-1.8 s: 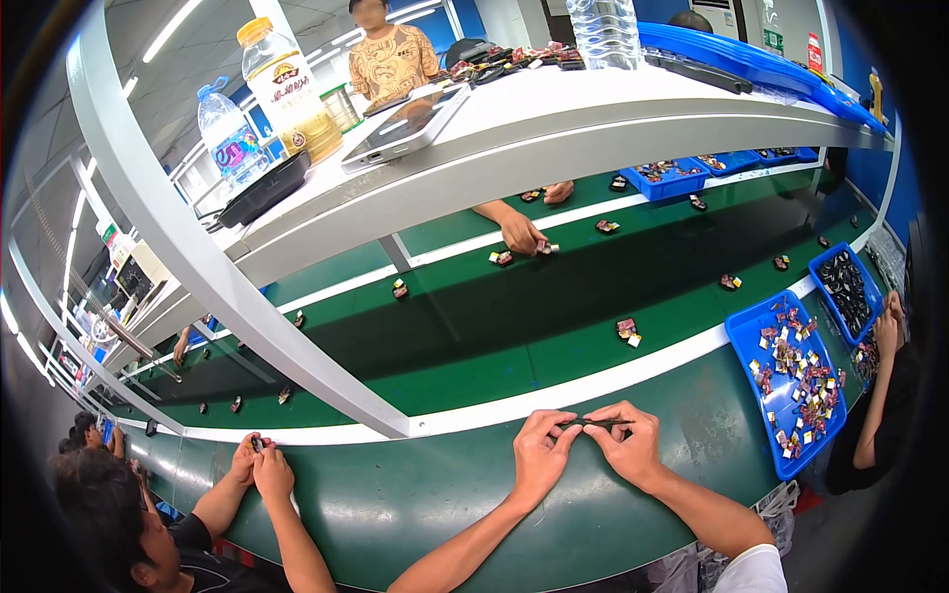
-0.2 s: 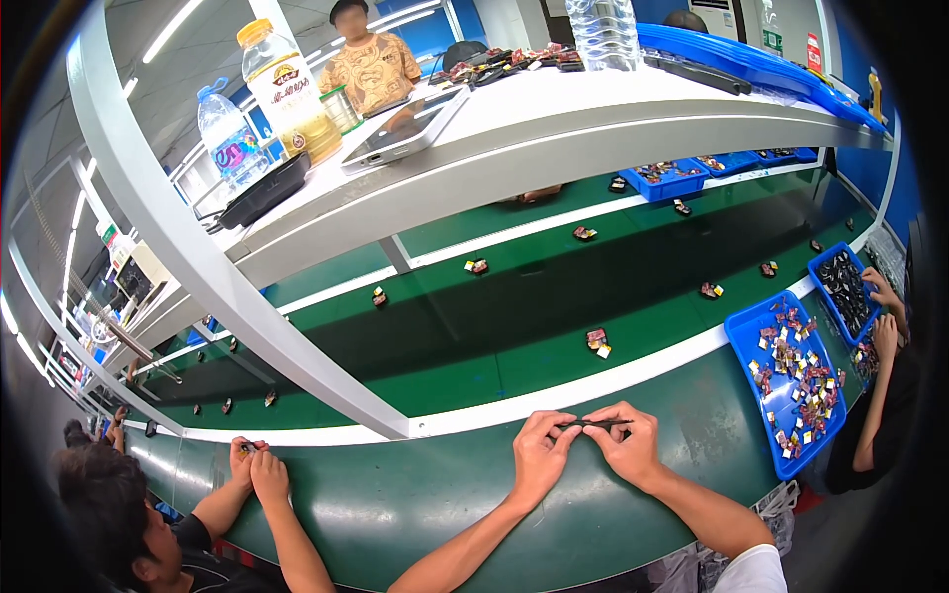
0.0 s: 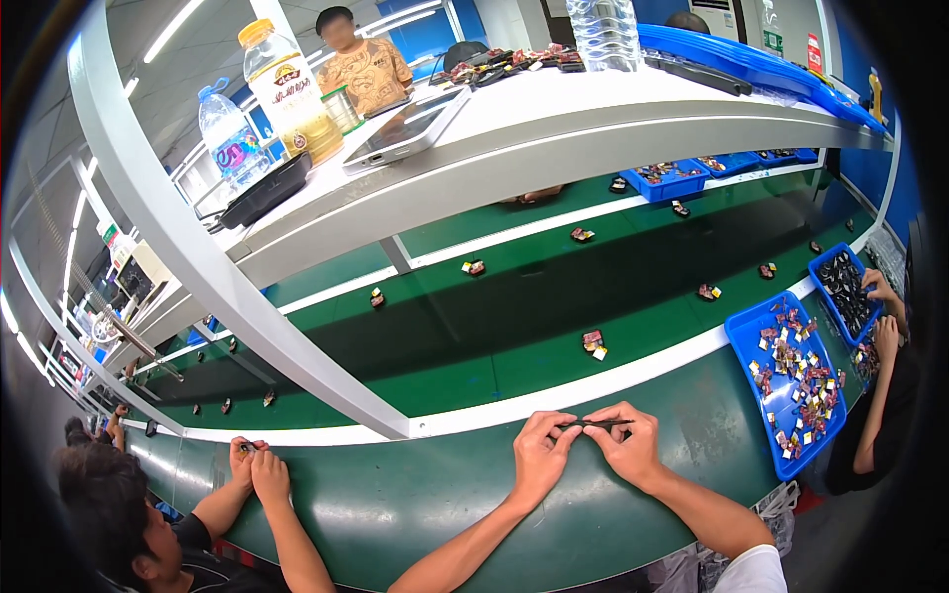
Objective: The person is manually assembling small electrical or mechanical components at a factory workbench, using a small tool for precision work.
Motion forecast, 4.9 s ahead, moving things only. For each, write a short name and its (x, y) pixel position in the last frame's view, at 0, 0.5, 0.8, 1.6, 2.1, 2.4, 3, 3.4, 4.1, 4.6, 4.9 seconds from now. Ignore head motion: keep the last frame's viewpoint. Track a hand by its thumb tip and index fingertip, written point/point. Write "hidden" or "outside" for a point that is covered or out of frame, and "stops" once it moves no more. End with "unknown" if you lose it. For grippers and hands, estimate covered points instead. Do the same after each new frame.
left hand: (574, 428)/(571, 419) (576, 428)/(573, 417) (576, 429)/(573, 416) (575, 429)/(573, 413) (575, 429)/(573, 414) (577, 428)/(575, 414) (576, 428)/(574, 418) (577, 431)/(574, 419) (551, 422)/(548, 446) (595, 323)/(591, 348) (592, 311)/(595, 305)

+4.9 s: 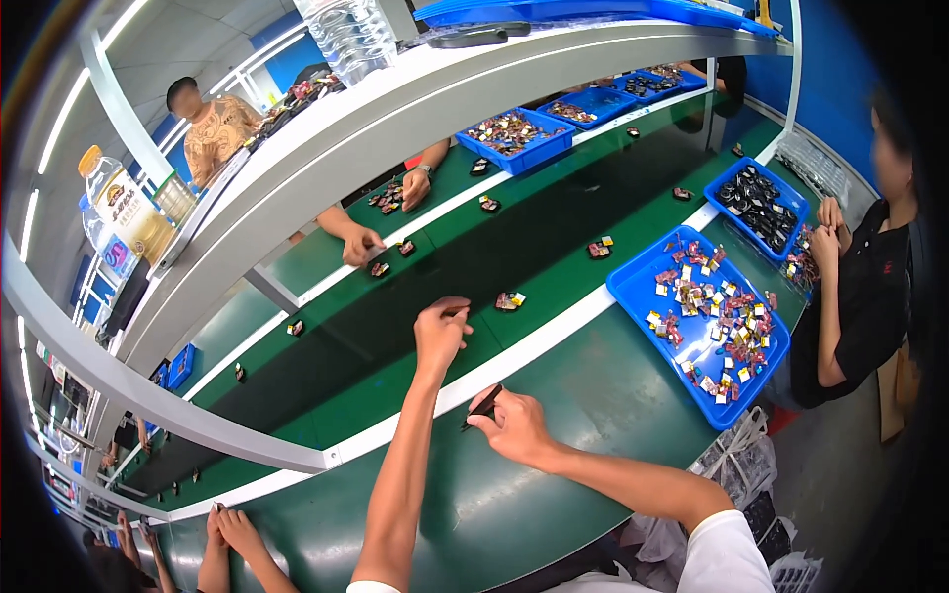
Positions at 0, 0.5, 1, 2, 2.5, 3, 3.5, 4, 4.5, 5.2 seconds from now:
small black housing with circuit board and battery: (509, 301) (498, 305) (416, 392) (412, 436) (416, 437) stops
left hand: (459, 308)/(462, 300) (492, 303)/(489, 304) (433, 375)/(434, 371) (451, 415)/(451, 410) (454, 417)/(454, 411) (454, 418)/(454, 410) (452, 418)/(459, 410) stops

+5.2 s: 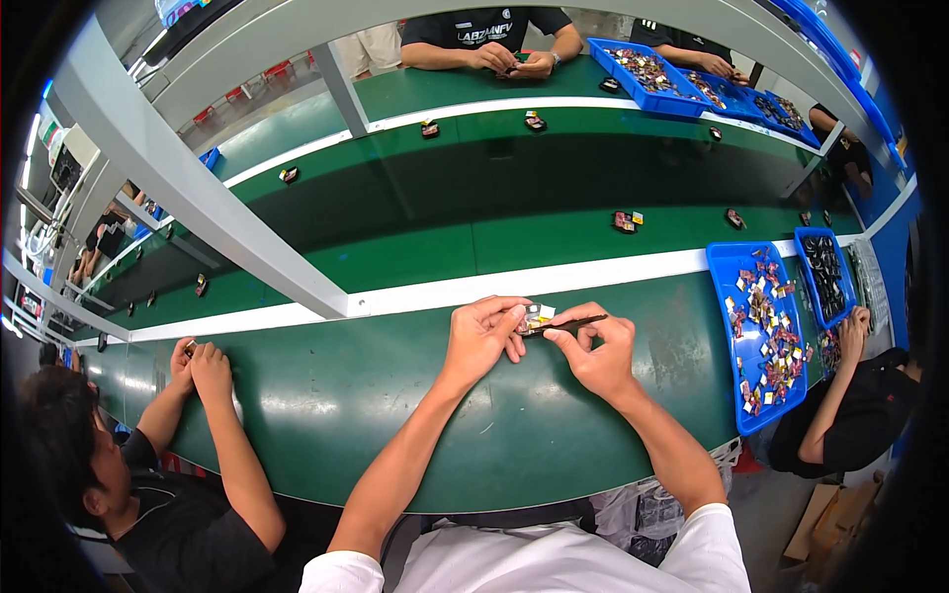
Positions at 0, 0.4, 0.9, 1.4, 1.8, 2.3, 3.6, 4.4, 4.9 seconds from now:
small black housing with circuit board and battery: (535, 319) (537, 320) (538, 321) (535, 320) (461, 227) (441, 233) stops
left hand: (520, 308)/(530, 305) (523, 308)/(530, 307) (527, 318)/(529, 307) (523, 314)/(523, 308) (456, 225)/(449, 225) (531, 324)/(535, 312) (536, 330)/(535, 321) (535, 331)/(533, 318) (530, 328)/(530, 314)
right hand: (550, 329)/(557, 321) (553, 330)/(557, 325) (547, 335)/(553, 331) (541, 332)/(546, 328) (553, 310)/(567, 319) (548, 315)/(557, 316) (555, 321)/(562, 311) stops

